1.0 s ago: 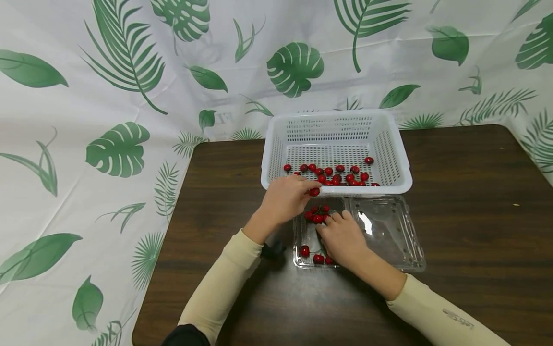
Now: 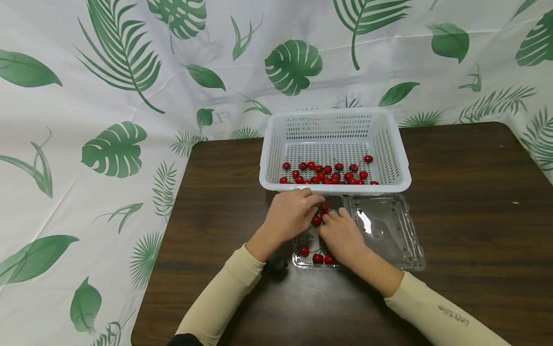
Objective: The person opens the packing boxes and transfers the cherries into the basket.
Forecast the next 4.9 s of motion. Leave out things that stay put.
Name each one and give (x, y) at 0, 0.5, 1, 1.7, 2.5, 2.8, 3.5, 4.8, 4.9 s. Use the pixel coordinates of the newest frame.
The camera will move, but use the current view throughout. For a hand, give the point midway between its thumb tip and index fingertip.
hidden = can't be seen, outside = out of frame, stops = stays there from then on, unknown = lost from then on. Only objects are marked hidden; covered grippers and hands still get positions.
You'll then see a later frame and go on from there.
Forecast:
red cherry: hidden hidden (333, 218) (335, 212) (349, 167) (349, 176) stops
red cherry: (317, 220) (317, 220) (317, 220) hidden hidden hidden hidden (306, 180) (307, 176)
left hand: (321, 203) (313, 217) (316, 216) (319, 220) (321, 227) (321, 227) (318, 224) (317, 180) (316, 175)
right hand: (331, 234) (333, 235) (337, 239) (345, 224) (363, 172) (359, 173) (328, 247) stops

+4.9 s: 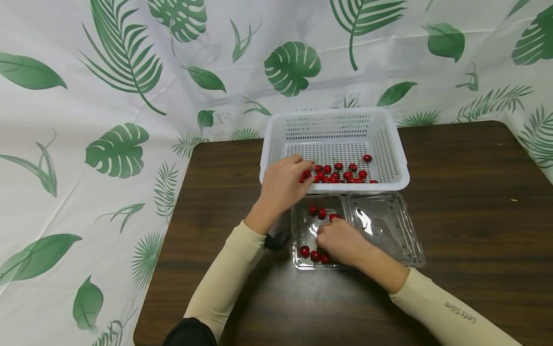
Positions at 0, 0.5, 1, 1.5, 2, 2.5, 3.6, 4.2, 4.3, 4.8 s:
red cherry: (326, 259) (326, 259) (326, 259) (326, 259) (325, 254) (330, 239) (352, 168) hidden hidden hidden
red cherry: (315, 256) (315, 256) (315, 256) (315, 256) (321, 247) (326, 232) hidden hidden hidden hidden
left hand: (315, 174) (324, 194) (313, 231) (316, 234) stops
right hand: (331, 244) (331, 243) (332, 244) (333, 236) (333, 239) (343, 229) (364, 171) (344, 195) (341, 208) (337, 222)

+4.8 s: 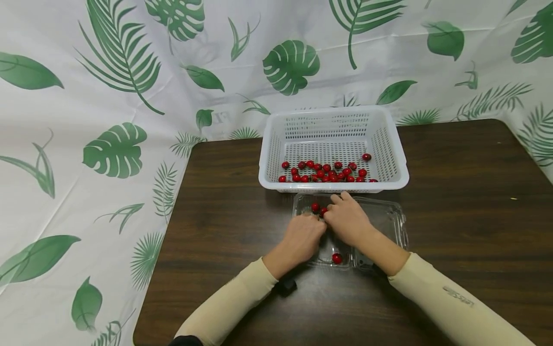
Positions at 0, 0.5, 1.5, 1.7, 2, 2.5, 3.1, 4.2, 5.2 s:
red cherry: hidden hidden hidden hidden hidden hidden hidden (319, 220) (341, 167)
left hand: (317, 234) (314, 231) (307, 167) (307, 165) (313, 180) (308, 214) (316, 211) (311, 215) (313, 219)
right hand: (336, 221) (330, 219) (330, 219) (330, 220) (329, 220) (331, 218) (330, 216) (337, 214) (358, 166)

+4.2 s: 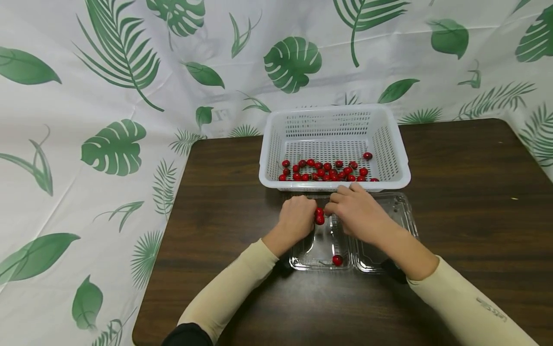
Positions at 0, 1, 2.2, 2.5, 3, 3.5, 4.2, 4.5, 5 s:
red cherry: (320, 219) (342, 167) hidden hidden hidden hidden hidden hidden hidden
red cherry: (320, 211) (323, 214) (321, 214) (322, 211) (314, 182) hidden hidden hidden hidden
left hand: (311, 215) (314, 218) (314, 220) (316, 215) (309, 189) (303, 171) (312, 219) (312, 224) (311, 226)
right hand: (338, 213) (360, 166) (332, 263) (332, 259) (329, 261) (330, 258) (329, 257) (329, 257) (328, 251)

